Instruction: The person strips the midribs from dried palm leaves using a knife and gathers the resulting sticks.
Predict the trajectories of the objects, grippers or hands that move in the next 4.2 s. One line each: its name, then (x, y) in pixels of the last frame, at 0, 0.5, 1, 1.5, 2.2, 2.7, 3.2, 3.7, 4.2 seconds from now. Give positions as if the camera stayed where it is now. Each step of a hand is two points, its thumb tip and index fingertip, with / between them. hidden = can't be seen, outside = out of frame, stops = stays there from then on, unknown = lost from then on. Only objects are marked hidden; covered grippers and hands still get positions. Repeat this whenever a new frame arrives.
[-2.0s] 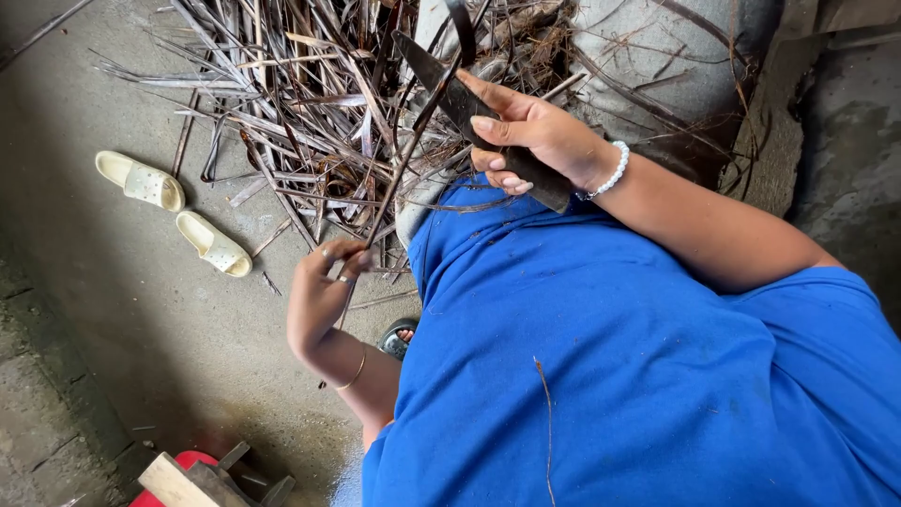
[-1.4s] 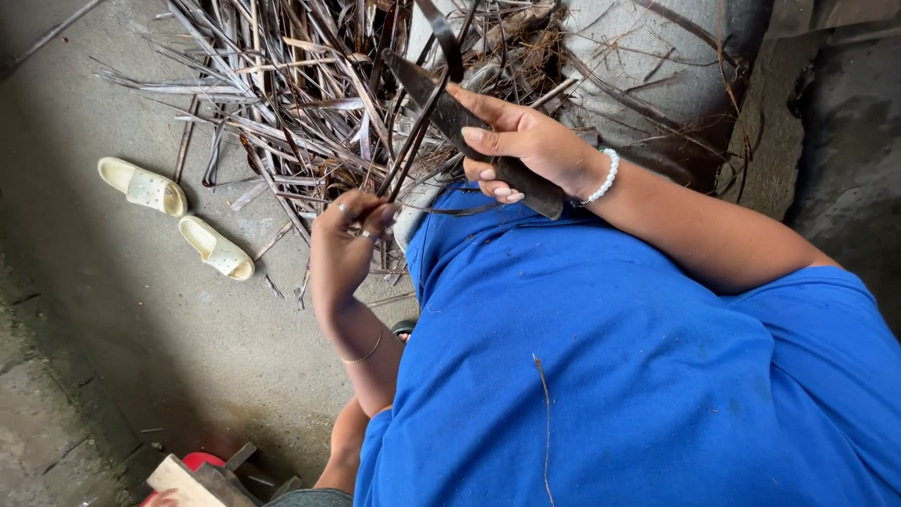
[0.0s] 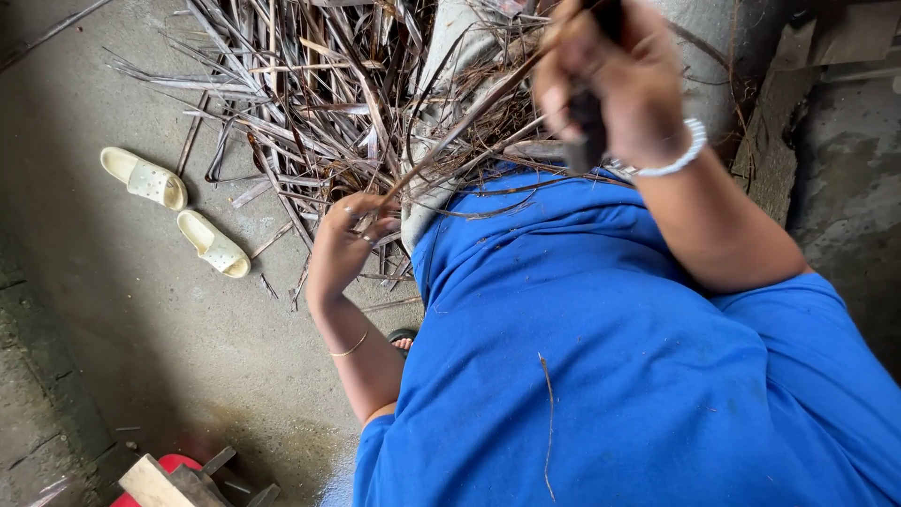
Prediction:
dark-bladed knife: (597, 56) (522, 110) (466, 150) (468, 162) (462, 188) (470, 163) (467, 197) (467, 173) (474, 152)
dried palm leaf with midrib: (486, 106) (535, 87) (364, 78) (427, 144) (422, 93) (436, 106) (435, 105) (437, 108) (436, 125)
left hand: (395, 223)/(392, 210) (314, 260)/(315, 259) (383, 174)/(386, 159) (422, 183)/(428, 175) (421, 191)/(413, 169) (416, 193)/(432, 193) (417, 198)/(425, 194) (409, 210)/(423, 208) (399, 228)/(410, 227)

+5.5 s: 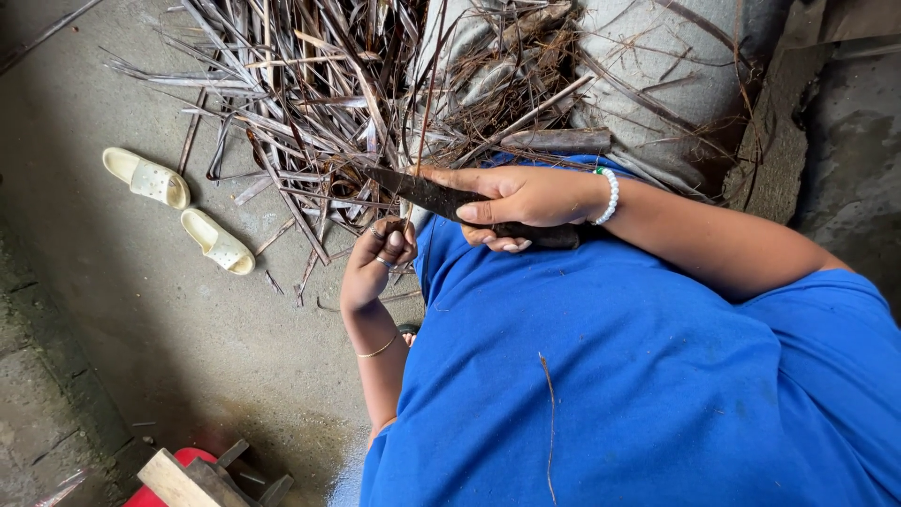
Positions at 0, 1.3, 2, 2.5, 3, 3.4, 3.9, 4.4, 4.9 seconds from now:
dark-bladed knife: (465, 206) (475, 154) (484, 135) (488, 122) (473, 165) (479, 155) (493, 112) (482, 152) (636, 35)
dried palm leaf with midrib: (425, 124) (448, 88) (448, 88) (449, 106) (443, 93) (442, 96) (420, 100) (395, 76) (533, 84)
left hand: (399, 235)/(412, 244) (414, 208)/(421, 185) (388, 213)/(381, 205) (332, 264)/(335, 259) (415, 170)/(424, 158) (394, 171)/(403, 166) (305, 245)/(302, 241) (343, 197)/(333, 185) (427, 176)/(424, 154)
right hand: (464, 212)/(419, 174) (476, 167)/(443, 110) (485, 147)/(457, 85) (491, 134)/(466, 65) (475, 175)/(438, 126) (476, 165)/(442, 113) (497, 121)/(475, 51) (491, 168)/(456, 79) (641, 32)/outside

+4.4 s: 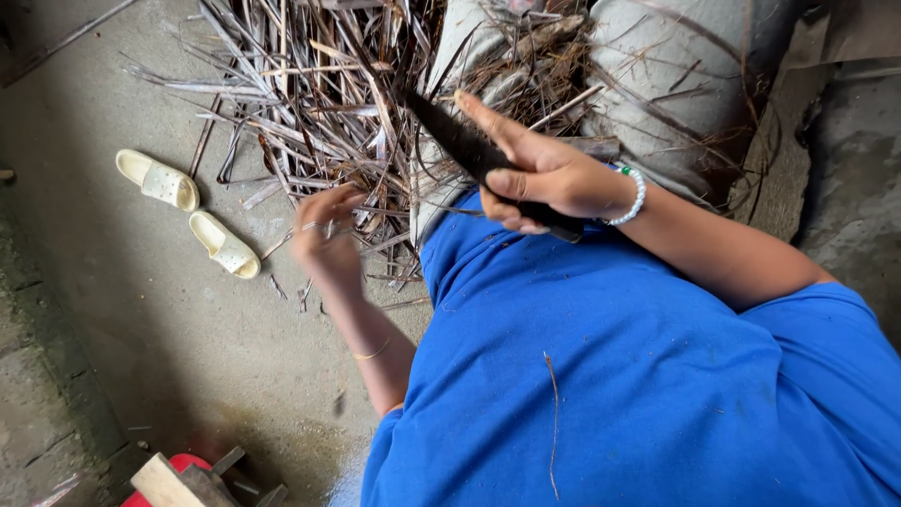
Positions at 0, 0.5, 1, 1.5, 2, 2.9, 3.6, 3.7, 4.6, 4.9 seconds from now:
dark-bladed knife: (486, 163) (630, 56) (767, 24) (482, 184) (492, 202) (512, 158) (569, 87) (562, 98) (607, 72) (507, 196)
dried palm leaf with midrib: (404, 92) (534, 101) (526, 83) (474, 84) (457, 97) (472, 109) (484, 109) (477, 111) (501, 96) (481, 117)
left hand: (351, 205)/(342, 193) (433, 186)/(430, 165) (327, 218)/(329, 207) (451, 183)/(444, 172) (437, 182)/(449, 188) (429, 226)/(434, 237) (424, 219)/(441, 231) (424, 220)/(445, 239) (421, 213)/(436, 216) (450, 223)/(466, 243)
right hand: (494, 178)/(462, 94) (634, 54)/(600, 17) outside/(769, 48) (483, 193)/(446, 140) (489, 209)/(443, 169) (520, 180)/(470, 118) (570, 107)/(537, 26) (566, 117)/(524, 40) (598, 67)/outside (511, 200)/(460, 166)

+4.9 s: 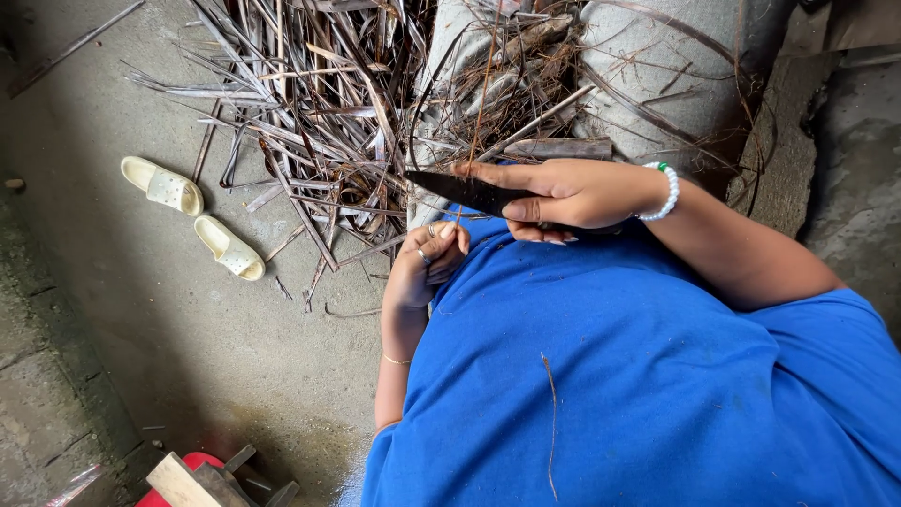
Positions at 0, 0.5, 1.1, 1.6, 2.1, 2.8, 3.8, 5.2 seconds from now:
dark-bladed knife: (507, 201) (567, 95) (539, 126) (514, 177) (509, 180) (523, 144) (595, 75) (572, 89)
dried palm leaf with midrib: (480, 120) (501, 124) (485, 122) (480, 115) (463, 130) (481, 121) (491, 106) (491, 114)
left hand: (450, 227)/(467, 246) (432, 234)/(450, 250) (445, 197)/(455, 201) (431, 206)/(442, 211) (434, 215)/(432, 204) (430, 221)/(426, 210) (404, 234)/(404, 224) (409, 229)/(413, 220)
right hand: (511, 205)/(458, 171) (578, 121)/(540, 33) (552, 147)/(511, 74) (520, 186)/(465, 135) (517, 185)/(464, 126) (532, 151)/(489, 88) (592, 85)/outside (576, 107)/(556, 20)

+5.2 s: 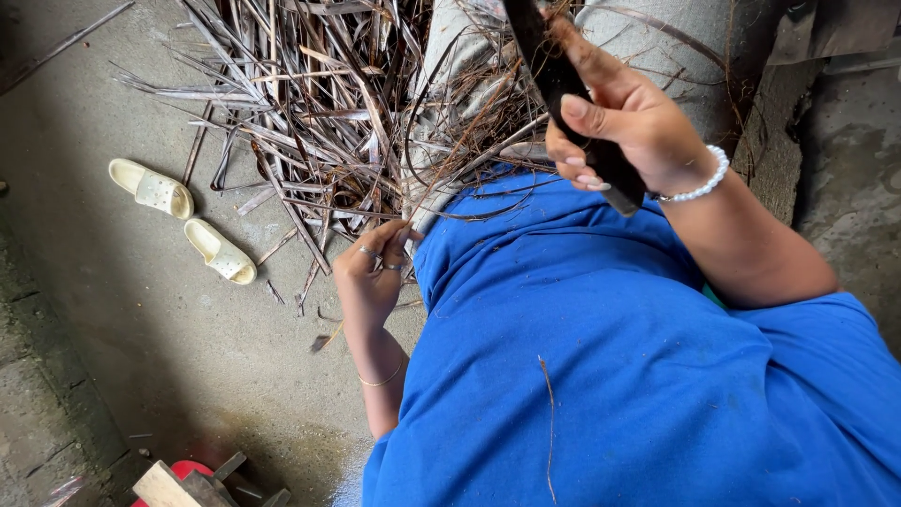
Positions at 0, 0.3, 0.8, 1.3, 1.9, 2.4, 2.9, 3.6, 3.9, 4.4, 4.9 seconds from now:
dark-bladed knife: (566, 96) (510, 165) (497, 214) (519, 167) (518, 159) (708, 80) (481, 226) (580, 64) (545, 80) (483, 171) (518, 100)
dried palm leaf with midrib: (486, 120) (482, 123) (455, 173) (470, 146) (481, 137) (520, 124) (171, 415) (101, 462) outside (441, 140) (485, 30)
left hand: (403, 234)/(407, 225) (447, 203)/(450, 192) (439, 207)/(455, 215) (429, 227)/(443, 241) (445, 217)/(450, 209) (350, 233)/(366, 217) (196, 327)/(198, 324) (166, 414)/(152, 442) (141, 318)/(113, 340) (459, 158)/(451, 157) (404, 183)/(416, 166)
right hand: (569, 113)/(549, 27) (524, 178)/(483, 111) (505, 223)/(453, 177) (530, 178)/(480, 113) (530, 174)/(488, 107) (706, 28)/(716, 48) (487, 228)/(421, 195) (571, 40)/outside (545, 76)/(506, 5) (481, 161)/(435, 126) (515, 101)/(478, 49)

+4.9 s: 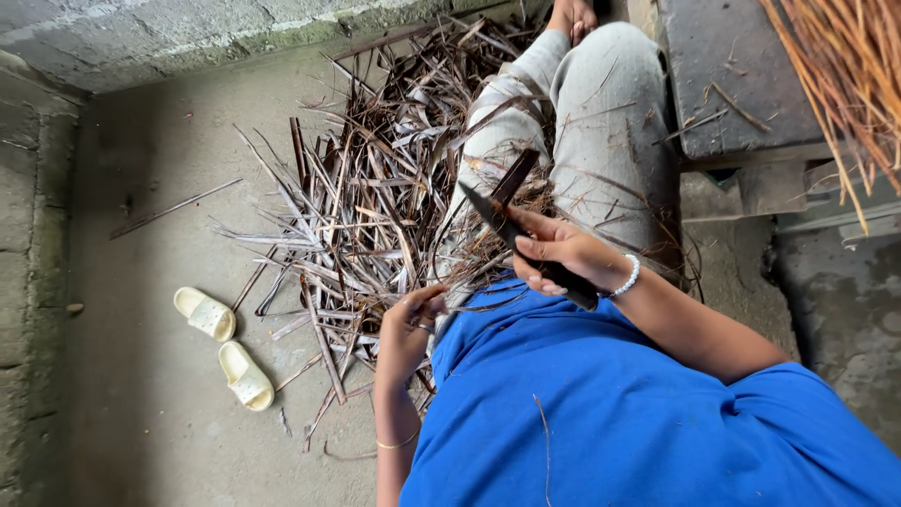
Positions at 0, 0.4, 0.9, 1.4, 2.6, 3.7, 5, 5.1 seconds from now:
dark-bladed knife: (524, 244) (504, 287) (555, 212) (507, 286) (498, 286) (578, 190) outside outside
dried palm leaf with midrib: (500, 201) (474, 244) (453, 262) (475, 251) (470, 244) (480, 272) outside (888, 29)
left hand: (437, 301)/(447, 289) (467, 285)/(472, 290) (451, 295)/(460, 295) (461, 281)/(465, 279) (455, 280)/(458, 277) (455, 287)/(458, 286) (442, 267)/(424, 247) (439, 267)/(426, 246)
right hand: (522, 244)/(495, 212) (498, 287)/(468, 264) (543, 214)/(526, 177) (499, 285)/(470, 263) (493, 272)/(470, 249) (563, 181)/(554, 149) outside outside

